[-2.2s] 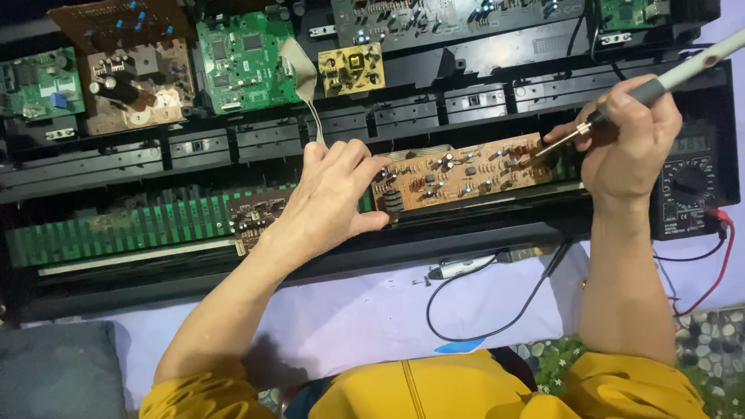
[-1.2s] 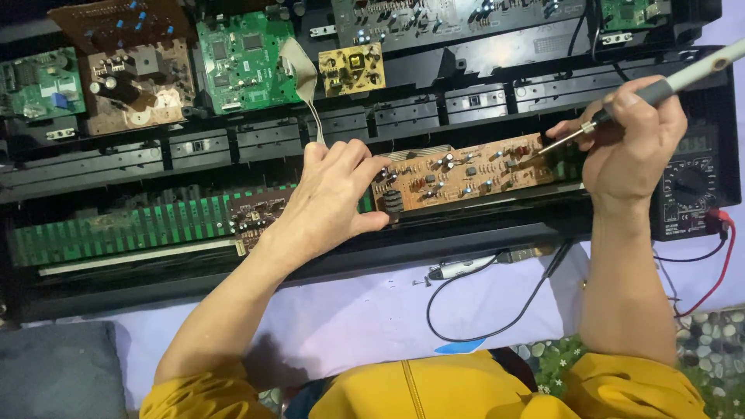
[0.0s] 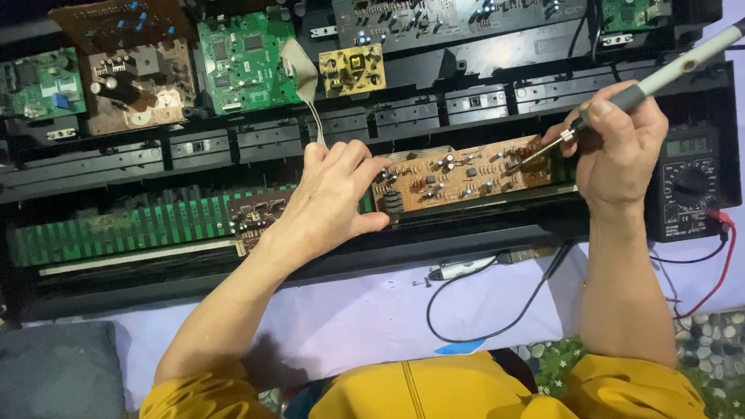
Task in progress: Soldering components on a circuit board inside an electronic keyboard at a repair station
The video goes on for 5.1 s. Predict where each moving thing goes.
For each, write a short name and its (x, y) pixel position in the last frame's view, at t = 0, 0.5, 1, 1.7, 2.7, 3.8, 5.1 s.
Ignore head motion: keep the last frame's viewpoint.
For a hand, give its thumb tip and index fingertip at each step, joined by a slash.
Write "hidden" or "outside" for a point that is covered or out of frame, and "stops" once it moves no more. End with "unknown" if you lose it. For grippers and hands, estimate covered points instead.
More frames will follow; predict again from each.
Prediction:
white and grey soldering iron: (626, 99) (624, 99) (625, 101) (644, 97) (645, 96) (629, 103) (609, 114)
right hand: (594, 100)/(589, 108) (593, 101)/(589, 110) (593, 104)/(590, 111) (615, 96)/(608, 108) (616, 95)/(609, 107) (595, 104)/(594, 113) (573, 119)/(572, 119)

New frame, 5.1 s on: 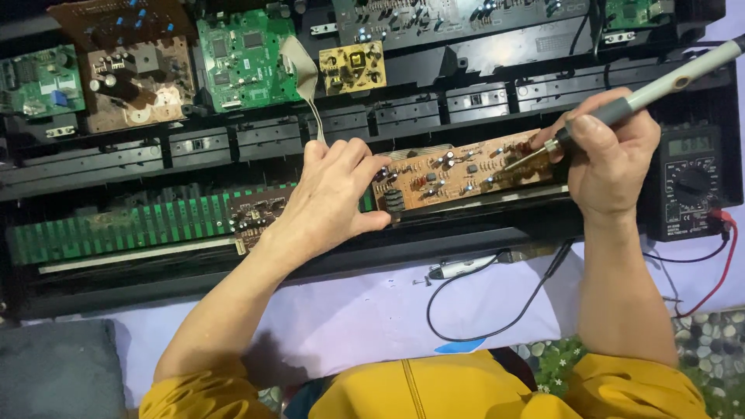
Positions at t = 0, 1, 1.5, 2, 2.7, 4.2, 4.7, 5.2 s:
white and grey soldering iron: (611, 113) (612, 117) (608, 118) (627, 105) (652, 97) (647, 97) (650, 100) (627, 106)
right hand: (575, 117)/(574, 117) (576, 124)/(571, 124) (572, 125)/(572, 124) (594, 111)/(589, 116) (619, 96)/(613, 107) (612, 97)/(609, 108) (611, 103)/(608, 111) (591, 111)/(589, 116)

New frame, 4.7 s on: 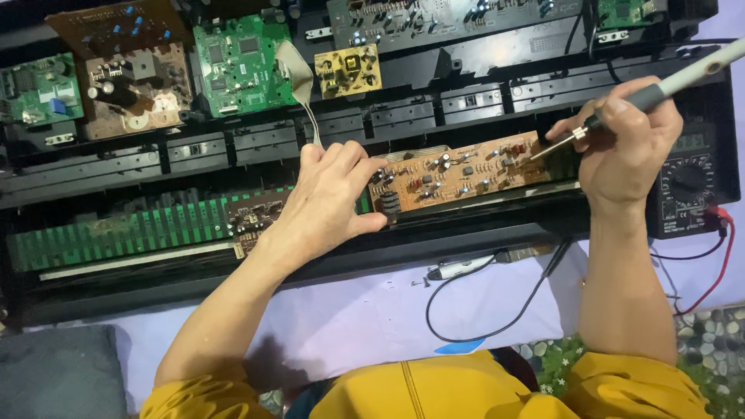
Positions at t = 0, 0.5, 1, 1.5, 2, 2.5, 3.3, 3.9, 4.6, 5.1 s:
white and grey soldering iron: (643, 98) (620, 104) (618, 103) (613, 105) (642, 94) (643, 93) (620, 100) (649, 90) stops
right hand: (604, 102)/(601, 110) (584, 110)/(582, 115) (584, 109)/(581, 116) (579, 110)/(578, 116) (611, 95)/(607, 107) (611, 93)/(607, 105) (587, 106)/(586, 110) (615, 92)/(613, 104) stops

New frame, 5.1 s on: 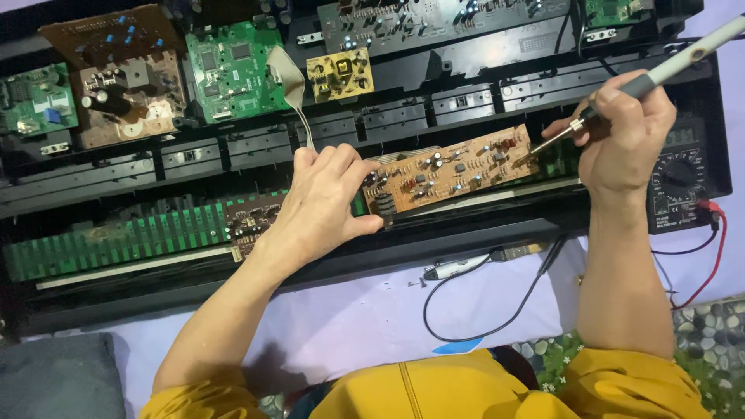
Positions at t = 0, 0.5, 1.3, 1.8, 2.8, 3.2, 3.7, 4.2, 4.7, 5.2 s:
white and grey soldering iron: (636, 88) (636, 88) (638, 86) (637, 86) (648, 89) (657, 85) (658, 84) (660, 85) (642, 91) (612, 98)
right hand: (603, 91)/(601, 103) (603, 89)/(603, 101) (607, 85)/(606, 88) (606, 85)/(604, 89) (613, 89)/(608, 98) (627, 92)/(620, 103) (628, 93)/(621, 104) (626, 92)/(622, 103) (609, 91)/(605, 101) (579, 98)/(579, 104)

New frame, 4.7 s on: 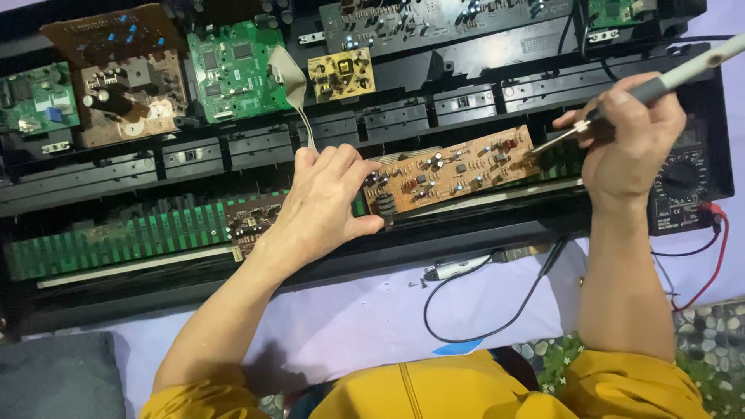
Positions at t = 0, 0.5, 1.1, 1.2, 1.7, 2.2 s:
white and grey soldering iron: (646, 92) (615, 99) (612, 96) stops
right hand: (612, 92)/(608, 102) (582, 99)/(582, 105) stops

